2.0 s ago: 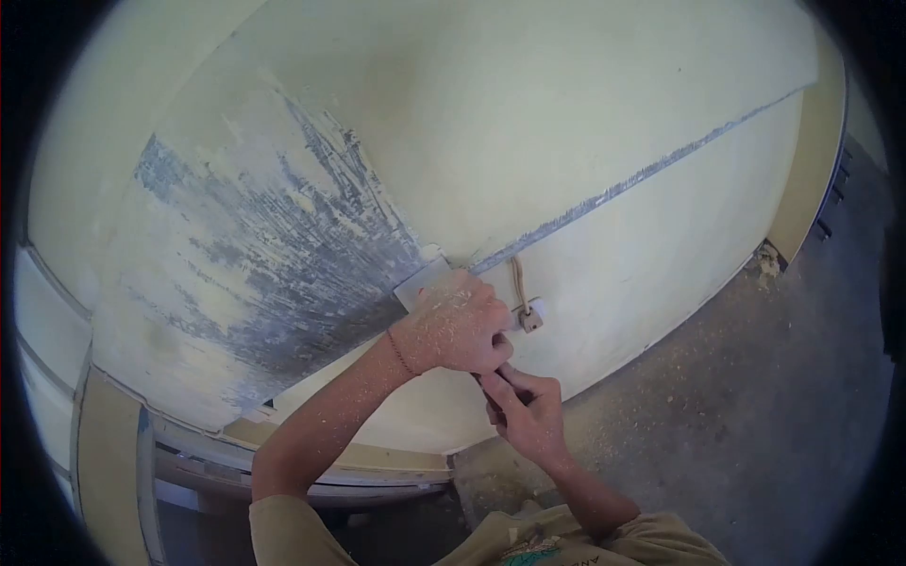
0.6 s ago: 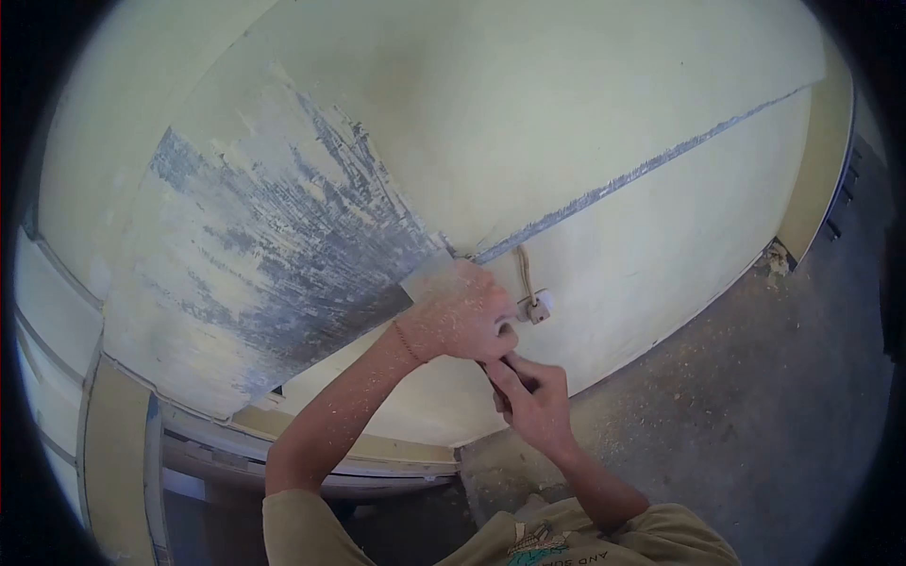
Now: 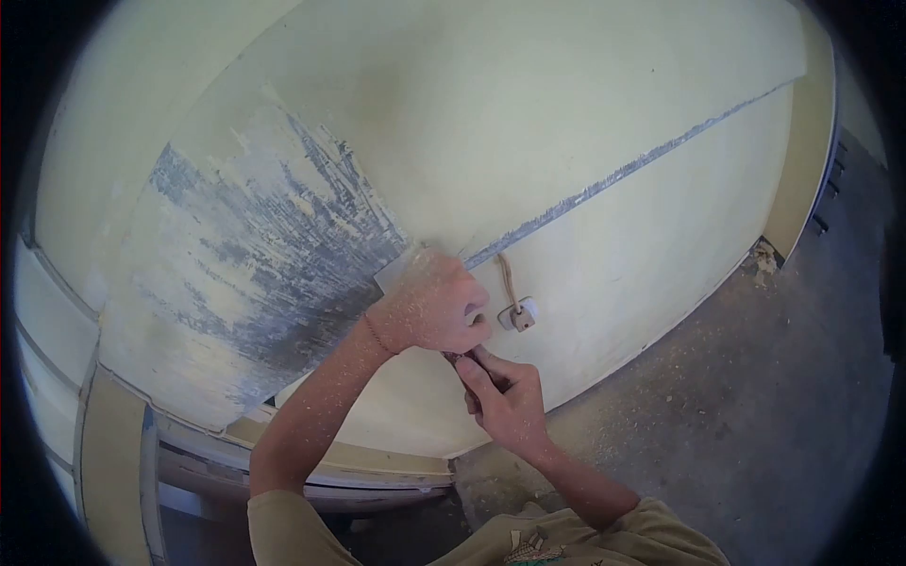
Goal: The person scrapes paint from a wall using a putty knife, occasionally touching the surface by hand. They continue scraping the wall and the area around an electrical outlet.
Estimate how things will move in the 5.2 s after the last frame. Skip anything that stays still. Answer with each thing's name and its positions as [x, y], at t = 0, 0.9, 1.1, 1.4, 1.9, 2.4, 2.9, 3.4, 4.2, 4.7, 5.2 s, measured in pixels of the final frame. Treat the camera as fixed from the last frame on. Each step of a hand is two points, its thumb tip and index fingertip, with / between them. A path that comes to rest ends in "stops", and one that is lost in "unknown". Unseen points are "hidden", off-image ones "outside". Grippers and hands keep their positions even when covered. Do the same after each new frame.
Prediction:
putty knife with dark red handle: [442, 320] [508, 385] [603, 450] [677, 495] [534, 454] [468, 388] [440, 350] [443, 349] [440, 347] [434, 348] [503, 300]
left hand: [476, 324]/[460, 315] [510, 349]/[507, 352] [496, 478]/[488, 472] [480, 561]/outside [535, 461]/[550, 459] [464, 424]/[477, 412] [440, 400]/[440, 370] [426, 368]/[451, 395] [437, 387]/[438, 369] [429, 402]/[426, 358] [481, 368]/[482, 321]
right hand: [467, 362]/[455, 362] [532, 407]/[523, 411] [640, 482]/[645, 478] [678, 499]/[678, 512] [544, 484]/[548, 479] [475, 341]/[468, 347] [449, 291]/[446, 310] [457, 284]/[446, 307] [462, 280]/[447, 297] [458, 284]/[441, 305] [521, 254]/[497, 279]

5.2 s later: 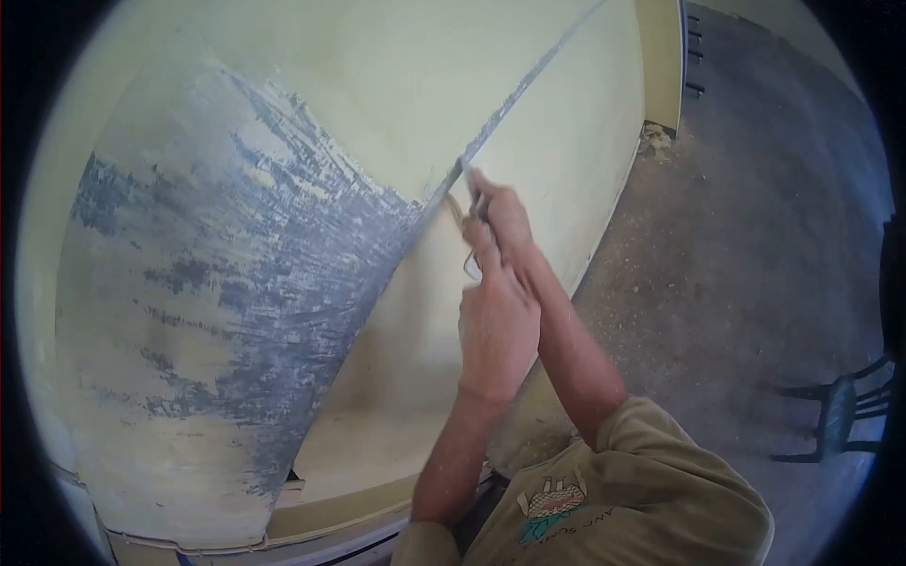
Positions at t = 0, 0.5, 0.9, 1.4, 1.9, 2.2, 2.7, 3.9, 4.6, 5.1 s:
putty knife with dark red handle: [483, 215] [454, 271] [474, 238] [467, 211] [470, 278] [472, 237] [559, 311] [666, 396] [749, 344] hidden
left hand: [504, 277]/[478, 238] [476, 316]/[451, 277] [503, 288]/[473, 246] [492, 265]/[465, 225] [501, 315]/[463, 286] [501, 269]/[461, 243] [587, 337]/[550, 314] [609, 428]/[608, 430] [650, 496]/[652, 493] [747, 438]/[742, 431]
right hand: [474, 176]/[461, 210] [451, 207]/[442, 237] [465, 186]/[459, 216] [461, 164]/[457, 194] [446, 208]/[448, 235] [442, 171]/[450, 199] [573, 334]/[574, 341] [743, 388]/[745, 382] [755, 361]/[753, 360] [784, 330]/[781, 327]

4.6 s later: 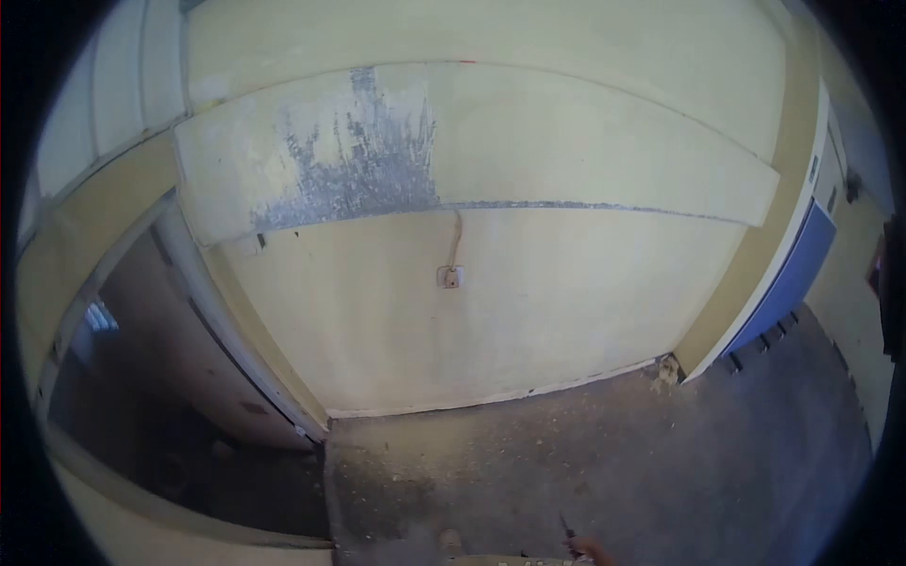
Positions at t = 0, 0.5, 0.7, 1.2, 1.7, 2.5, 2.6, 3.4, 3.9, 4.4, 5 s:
putty knife with dark red handle: [569, 533] hidden hidden hidden hidden [598, 411] [586, 410] [514, 256] [390, 161] [391, 140] [395, 137]
left hand: [385, 533]/[389, 537] outside outside [437, 398]/[401, 388] [417, 201]/[384, 185] [478, 149]/[470, 114] [470, 158]/[471, 122] [407, 140]/[388, 109] [400, 184]/[406, 186] [391, 144]/[397, 154] [397, 138]/[403, 148]
right hand: [561, 550]/[561, 549] [606, 546]/[606, 545] [618, 543]/[617, 542] [636, 532]/[635, 531] [627, 467]/[629, 469] [594, 406]/[595, 414] [584, 407]/[587, 414] [512, 265]/[514, 260] [389, 124]/[394, 127] [394, 99]/[394, 108] [396, 96]/[401, 110]

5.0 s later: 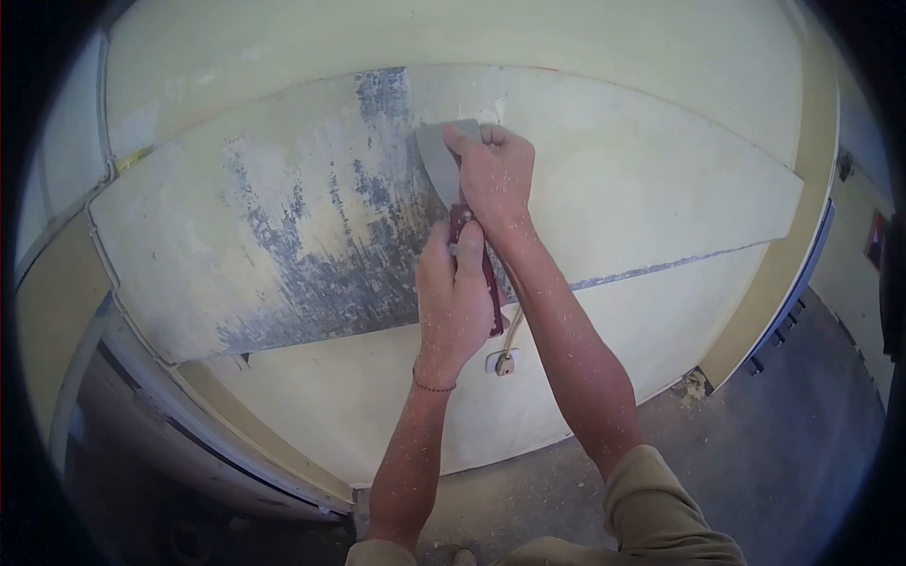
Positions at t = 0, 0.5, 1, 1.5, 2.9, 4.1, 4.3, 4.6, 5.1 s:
putty knife with dark red handle: [460, 212] [464, 195] [450, 176] [460, 185] [456, 186] [453, 152] [447, 149] [453, 196] [471, 221]
left hand: [472, 221]/[478, 235] [483, 203]/[490, 218] [461, 188]/[476, 201] [470, 199]/[482, 213] [467, 184]/[482, 212] [459, 159]/[472, 188] [459, 141]/[475, 175] [463, 195]/[479, 229] [479, 213]/[487, 242]
right hand: [451, 129]/[462, 156] [452, 114]/[472, 145] [447, 97]/[462, 131] [454, 110]/[465, 141] [454, 92]/[465, 124] [449, 74]/[456, 104] [451, 68]/[458, 99] [456, 108]/[465, 141] [468, 124]/[477, 150]

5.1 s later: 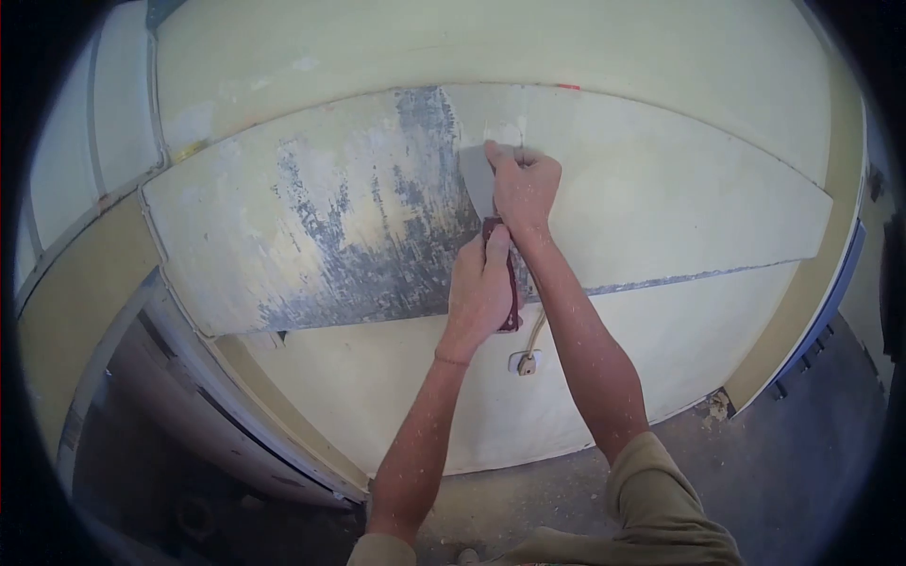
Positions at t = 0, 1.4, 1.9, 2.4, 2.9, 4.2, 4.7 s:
putty knife with dark red handle: [493, 222] [500, 195] [498, 174] [491, 197] [493, 192] [531, 490] [547, 481]
left hand: [497, 215]/[506, 242] [505, 188]/[520, 226] [503, 175]/[523, 214] [496, 184]/[513, 223] [497, 177]/[512, 219] [519, 510]/[513, 515] [438, 543]/[428, 544]
right hand: [493, 137]/[501, 161] [494, 109]/[505, 138] [489, 105]/[498, 129] [488, 116]/[497, 140] [492, 106]/[501, 131] [525, 485]/[531, 494] [549, 492]/[551, 482]

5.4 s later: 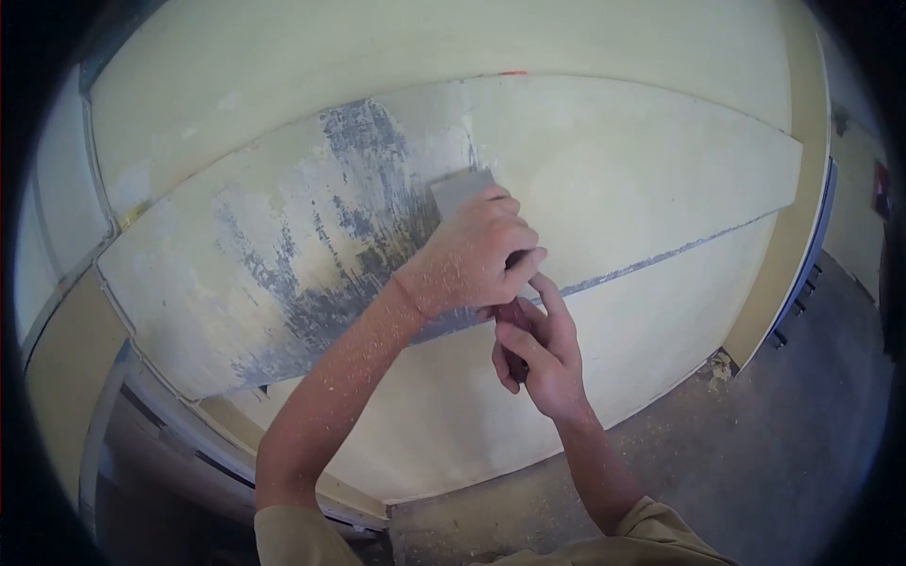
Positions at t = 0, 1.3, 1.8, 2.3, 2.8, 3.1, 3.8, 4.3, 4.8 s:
putty knife with dark red handle: [491, 269] [474, 234] [472, 240] [461, 182] [491, 276] [494, 257] [511, 232] [507, 197] [510, 216]
left hand: [532, 257]/[506, 260] [500, 213]/[475, 202] [502, 222]/[475, 208] [499, 200]/[477, 198] [504, 281]/[487, 267] [511, 267]/[491, 257] [522, 227]/[501, 218] [522, 186]/[500, 173] [528, 205]/[506, 194]
right hand: [504, 328]/[512, 270] [487, 251]/[488, 249] [487, 259]/[486, 260] [482, 221]/[480, 227] [491, 325]/[495, 300] [495, 313]/[510, 286] [529, 277]/[530, 250] [525, 226]/[528, 223] [525, 246]/[529, 240]

